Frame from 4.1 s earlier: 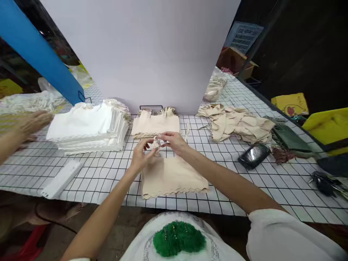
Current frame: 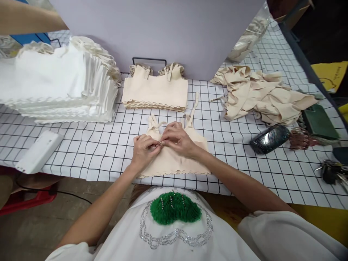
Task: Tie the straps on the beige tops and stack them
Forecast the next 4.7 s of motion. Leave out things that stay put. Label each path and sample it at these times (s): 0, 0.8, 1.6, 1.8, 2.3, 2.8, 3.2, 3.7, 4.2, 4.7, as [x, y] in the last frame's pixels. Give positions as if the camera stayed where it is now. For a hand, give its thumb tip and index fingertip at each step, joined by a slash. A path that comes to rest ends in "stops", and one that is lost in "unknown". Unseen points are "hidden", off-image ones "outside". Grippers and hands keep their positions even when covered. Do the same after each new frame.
beige scalloped camisole top: [173, 157] [174, 156] [175, 155] [173, 154] [174, 154] [174, 149] [184, 157] [183, 160] stops
left hand: [160, 145]/[160, 147] [161, 145]/[160, 147] [179, 126]/[180, 125] [192, 115]/[190, 117] [196, 105]/[194, 107] [201, 100]/[199, 98] [209, 116]/[212, 112] [195, 119]/[201, 113] [197, 122]/[203, 123] [203, 136]/[197, 136]
right hand: [160, 141]/[161, 143] [161, 138]/[167, 140] [204, 116]/[203, 121] [205, 110]/[201, 114] [208, 114]/[206, 119] [206, 115]/[209, 117] [222, 106]/[212, 108] [214, 123]/[206, 125] [195, 137]/[194, 131] [204, 130]/[201, 133]

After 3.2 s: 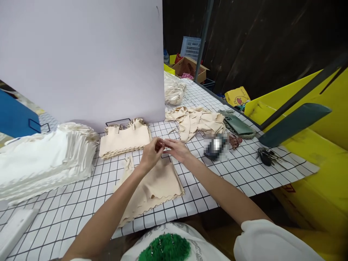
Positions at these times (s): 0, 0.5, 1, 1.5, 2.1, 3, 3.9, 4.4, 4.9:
left hand: [162, 147]/[163, 144] [151, 153]/[152, 148] [150, 155]/[154, 154] [154, 163]/[155, 165] [154, 165]/[153, 167] [157, 172]/[156, 174] stops
right hand: [163, 140]/[162, 141] [160, 152]/[159, 154] [150, 166]/[152, 161] [152, 159]/[156, 161] [155, 162]/[155, 163] [156, 168]/[156, 170] stops

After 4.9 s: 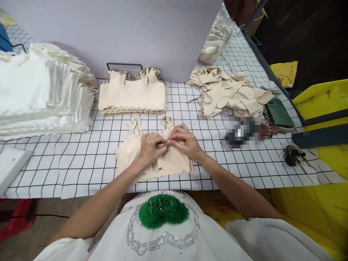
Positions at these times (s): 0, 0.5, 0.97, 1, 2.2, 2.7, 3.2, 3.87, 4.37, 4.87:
left hand: [167, 144]/[166, 147] [167, 144]/[167, 147] [169, 144]/[167, 147] [169, 144]/[167, 147] [176, 133]/[173, 133] [172, 109]/[170, 111] [131, 169]/[130, 164] [121, 176]/[129, 169] [138, 172]/[141, 155] [135, 157]/[137, 140]
right hand: [168, 141]/[168, 143] [169, 140]/[169, 145] [177, 133]/[173, 137] [177, 130]/[173, 136] [178, 137]/[171, 128] [167, 174]/[160, 153] [183, 149]/[187, 153] [186, 152]/[186, 154] [170, 180]/[171, 154] [215, 97]/[213, 97]

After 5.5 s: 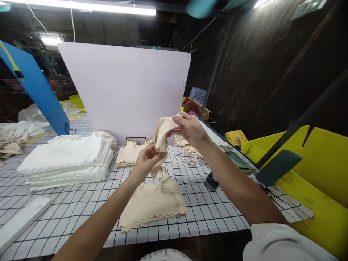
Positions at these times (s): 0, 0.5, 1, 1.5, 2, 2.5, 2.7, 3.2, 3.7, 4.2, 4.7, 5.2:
beige scalloped camisole top: [163, 138] [155, 150] [148, 156] [155, 157] [152, 162] [149, 180] [149, 179] [135, 161] [142, 160] [152, 159] [155, 157] [155, 144]
left hand: [168, 154]/[165, 151] [139, 151]/[138, 160] [125, 147]/[123, 155] [139, 157]/[135, 152] [144, 159]/[142, 166] [149, 159]/[142, 169] [152, 168]/[152, 166] [132, 149]/[135, 148] [136, 152]/[137, 151] [146, 137]/[144, 143] [145, 149]/[148, 149] [134, 132]/[133, 136]
right hand: [172, 114]/[174, 121] [173, 125]/[175, 131] [166, 135]/[169, 140] [161, 139]/[163, 142] [164, 143]/[167, 145] [150, 162]/[146, 154] [149, 168]/[146, 162] [154, 165]/[154, 167] [150, 155]/[152, 159] [155, 146]/[160, 143] [166, 134]/[168, 139] [177, 135]/[181, 137]

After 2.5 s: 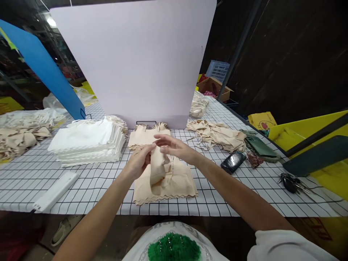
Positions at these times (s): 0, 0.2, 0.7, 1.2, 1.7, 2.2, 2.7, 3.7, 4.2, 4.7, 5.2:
beige scalloped camisole top: [158, 165] [158, 164] [144, 146] [151, 145] [161, 144] [165, 142] [165, 128] [146, 138] [150, 132] [136, 139] [157, 152]
left hand: [158, 143]/[151, 153] [161, 153]/[161, 151] [140, 133]/[143, 132] [144, 136]/[146, 136] [154, 120]/[152, 127] [153, 133]/[157, 134] [140, 115]/[140, 119] [144, 111]/[147, 121] [151, 115]/[151, 121] [135, 114]/[131, 120] [147, 114]/[146, 121]
right hand: [159, 147]/[155, 139] [158, 153]/[156, 147] [163, 150]/[164, 152] [159, 140]/[162, 143] [165, 130]/[170, 127] [177, 116]/[179, 122] [191, 117]/[195, 120] [178, 114]/[179, 116] [146, 135]/[149, 131] [177, 136]/[183, 145] [161, 139]/[154, 134]

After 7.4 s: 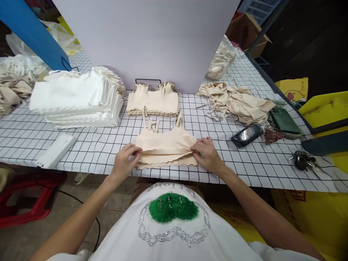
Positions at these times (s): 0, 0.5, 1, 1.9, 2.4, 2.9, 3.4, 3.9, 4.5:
beige scalloped camisole top: [166, 144] [166, 146] [167, 148] [162, 149] [163, 150] [164, 151] [163, 154] [164, 152] [168, 152]
left hand: [140, 152]/[143, 153] [134, 159]/[143, 158] [147, 163]/[152, 159] [147, 118]/[144, 120] [150, 122]/[149, 123] [145, 122]/[148, 123] [150, 132]/[150, 131] [155, 133]/[155, 135] [157, 143]/[156, 142]
right hand: [195, 150]/[190, 152] [196, 152]/[191, 155] [195, 161]/[188, 155] [163, 146]/[159, 143] [145, 115]/[145, 122] [150, 118]/[144, 119] [156, 129]/[143, 128] [154, 132]/[147, 132] [161, 135]/[159, 138]

